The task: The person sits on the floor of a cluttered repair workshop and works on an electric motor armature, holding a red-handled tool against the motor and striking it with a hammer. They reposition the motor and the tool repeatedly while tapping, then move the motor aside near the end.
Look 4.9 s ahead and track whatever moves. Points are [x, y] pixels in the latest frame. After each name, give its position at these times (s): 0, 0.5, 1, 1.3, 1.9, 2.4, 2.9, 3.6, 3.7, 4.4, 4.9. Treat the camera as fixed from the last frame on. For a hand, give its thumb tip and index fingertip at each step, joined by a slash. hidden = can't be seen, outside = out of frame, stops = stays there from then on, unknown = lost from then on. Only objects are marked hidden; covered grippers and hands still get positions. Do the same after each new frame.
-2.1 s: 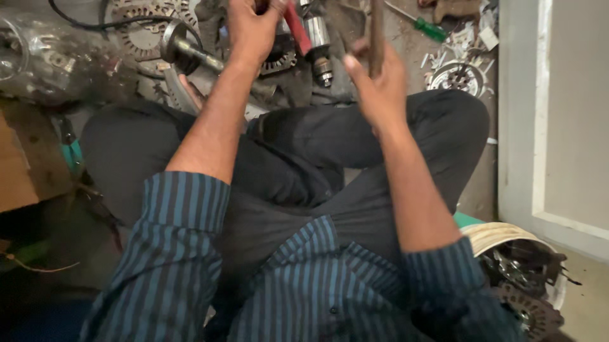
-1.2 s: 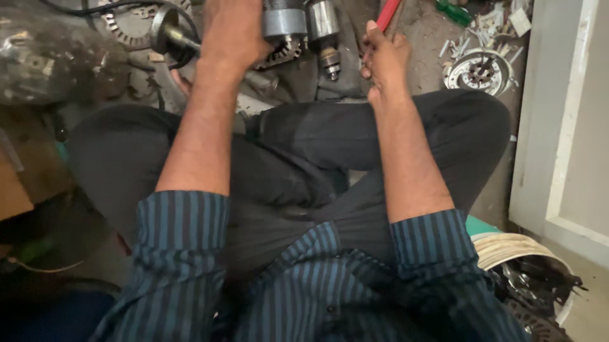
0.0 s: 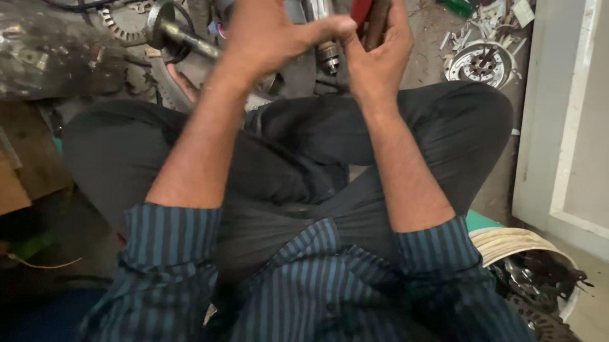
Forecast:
wooden-handled hammer: [378, 11] [429, 18] [468, 52] [455, 55] [424, 96] outside [422, 79] [398, 84] [394, 85] [398, 77] [400, 70]
red chisel: [361, 10] [333, 12] [306, 15] [314, 28] [321, 35] [324, 22] [306, 9] [308, 25] [309, 27] [329, 27] outside
left hand: [331, 25]/outside [331, 8]/outside [322, 25]/[309, 10] [318, 38]/[322, 15] [322, 39]/[330, 24] [324, 39]/[324, 21] [312, 19]/[309, 4] [317, 33]/[316, 12] [317, 36]/[319, 13] [322, 36]/[328, 24] outside
right hand: [337, 21]/outside [381, 40]/[409, 12] [410, 96]/[436, 76] [404, 99]/[426, 79] [392, 161]/[385, 160] [513, 241]/[493, 220] [394, 139]/[390, 149] [383, 141]/[380, 158] [381, 142]/[378, 157] outside [391, 132]/[385, 148]

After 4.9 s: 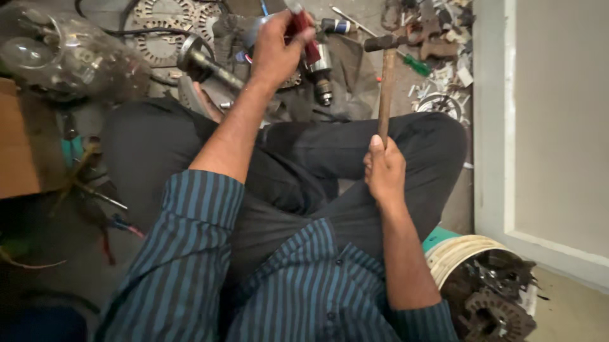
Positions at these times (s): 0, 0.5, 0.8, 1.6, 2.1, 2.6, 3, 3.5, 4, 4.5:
wooden-handled hammer: [385, 95] [355, 104] [364, 96] [341, 18] [304, 33] [308, 32] [311, 31] [316, 29] [334, 30] [337, 35]
red chisel: [305, 34] [269, 26] [267, 35] [220, 26] [226, 24] [233, 21] [243, 20] [260, 20] [275, 24] [279, 28]
grey electric motor: [262, 34] [287, 41] [286, 46] [254, 39] [256, 36] [260, 33] [266, 32] [280, 33] [293, 40] [296, 44]
left hand: [311, 25]/[299, 18] [297, 60]/[268, 23] [272, 73]/[254, 27] [231, 74]/[226, 12] [235, 69]/[234, 10] [241, 66]/[239, 7] [247, 66]/[248, 6] [266, 66]/[265, 5] [276, 66]/[278, 8] [286, 71]/[281, 12]
right hand: [379, 142]/[373, 157] [358, 146]/[358, 141] [366, 139]/[360, 136] [338, 59]/[337, 60] [314, 77]/[314, 74] [315, 72]/[315, 70] [318, 75]/[318, 72] [313, 66]/[312, 64] [331, 63]/[329, 62] [337, 66]/[334, 67]

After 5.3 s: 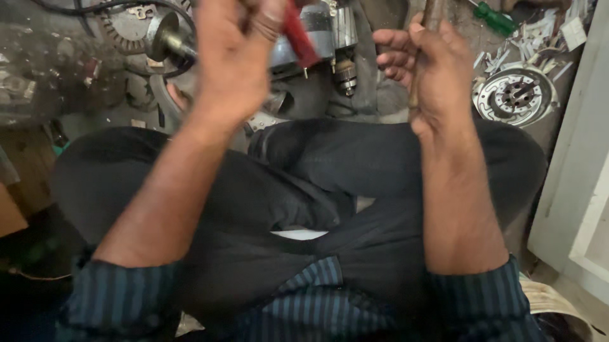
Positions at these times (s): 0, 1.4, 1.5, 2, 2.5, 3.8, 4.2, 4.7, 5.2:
wooden-handled hammer: [433, 11] [578, 130] [449, 145] [401, 149] [406, 173] hidden [436, 26] [465, 94] [546, 141]
red chisel: [289, 24] [352, 88] [343, 79] [348, 80] [350, 68] [315, 30] [331, 29] [328, 43] [333, 49]
left hand: outside [340, 94]/[355, 79] [347, 93]/[350, 75] [346, 83]/[356, 71] [342, 72]/[355, 56] [336, 30]/[341, 5] [359, 54]/[363, 19] [338, 57]/[339, 43] [336, 69]/[335, 50]
right hand: [418, 26]/[413, 23] [436, 181]/[443, 171] [402, 209]/[398, 200] [390, 216]/[380, 211] [422, 236]/[420, 221] unknown

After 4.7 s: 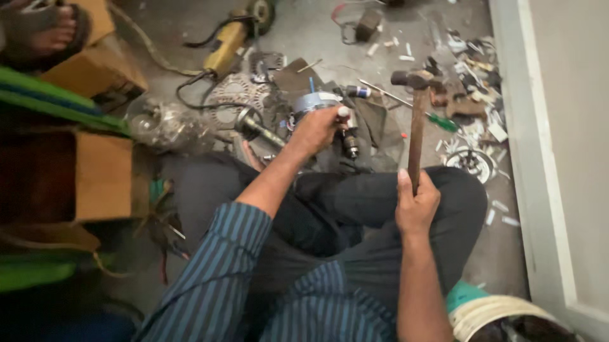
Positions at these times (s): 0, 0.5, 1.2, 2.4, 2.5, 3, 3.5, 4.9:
wooden-handled hammer: [417, 133] [457, 142] [394, 178] [409, 172] [401, 168] [417, 172] [374, 167] hidden
red chisel: [339, 117] [341, 118] [351, 133] [347, 116] [341, 114] [352, 130] [354, 126] [355, 120]
left hand: [345, 124]/[345, 117] [343, 129]/[343, 118] [345, 134]/[355, 126] [344, 124]/[350, 115] [341, 121]/[345, 112] [345, 128]/[353, 121] stops
right hand: [404, 170]/[403, 184] [413, 185]/[408, 195] [379, 218]/[374, 220] [395, 219]/[391, 226] [389, 214]/[387, 225] [399, 220]/[395, 225] [390, 205]/[393, 212] [493, 327]/[474, 302]

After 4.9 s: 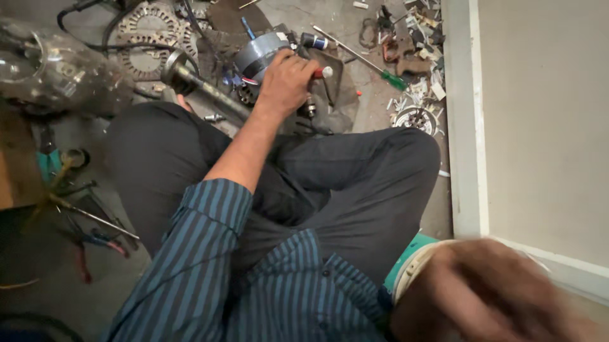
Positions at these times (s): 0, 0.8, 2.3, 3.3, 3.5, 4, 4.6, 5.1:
wooden-handled hammer: hidden [355, 119] hidden hidden [537, 295] [343, 108] [544, 297] [371, 110]
red chisel: [315, 73] [309, 72] [313, 67] [312, 65] [313, 64] [308, 63] [319, 59] [313, 59]
left hand: [308, 79]/[314, 73] [310, 79]/[312, 70] [308, 71]/[314, 64] [303, 69]/[308, 58] [314, 68]/[312, 59] [309, 66]/[310, 58] [315, 66]/[311, 53] [309, 67]/[307, 55]
right hand: [495, 277]/[470, 255] [353, 171]/[345, 179] outside outside/[599, 298] [494, 253]/[470, 226] [340, 150]/[344, 158] [494, 278]/[463, 253] [350, 160]/[349, 160]

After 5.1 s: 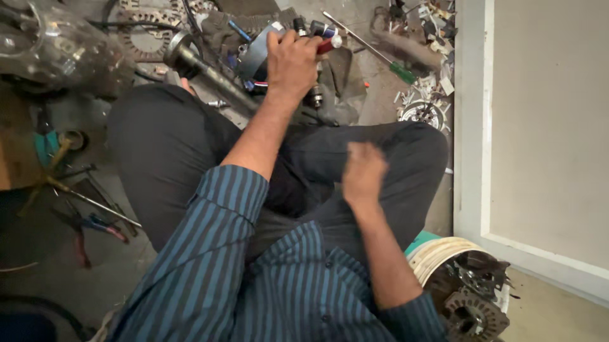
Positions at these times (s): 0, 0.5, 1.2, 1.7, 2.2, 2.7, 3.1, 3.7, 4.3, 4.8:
wooden-handled hammer: [383, 103] [413, 75] [454, 38] [447, 38] [452, 45] [338, 71] [333, 72] [317, 54] [312, 52] [288, 69]
red chisel: [323, 47] [446, 46] [446, 46] [431, 52] [360, 77] [252, 39] [247, 51] [237, 62] [239, 50] [239, 61]
grey electric motor: [263, 53] [263, 53] [263, 53] [263, 53] [263, 53] [263, 53] [276, 54] [271, 69] [280, 53] [279, 67]
left hand: [319, 55]/[318, 43] [320, 58]/[313, 57] [386, 83]/[396, 64] [435, 63]/[431, 48] [355, 65]/[350, 61] [307, 59]/[275, 15] [291, 79]/[263, 26] [287, 102]/[251, 51] [269, 87]/[255, 22] [275, 95]/[261, 60]
right hand: [358, 153]/[356, 154] outside/[594, 233] [424, 53]/[409, 70] [433, 44]/[418, 60] [435, 48]/[423, 65] [348, 97]/[354, 95] [346, 102]/[350, 93] [315, 81]/[311, 77] [298, 81]/[304, 77] [301, 96]/[299, 93]

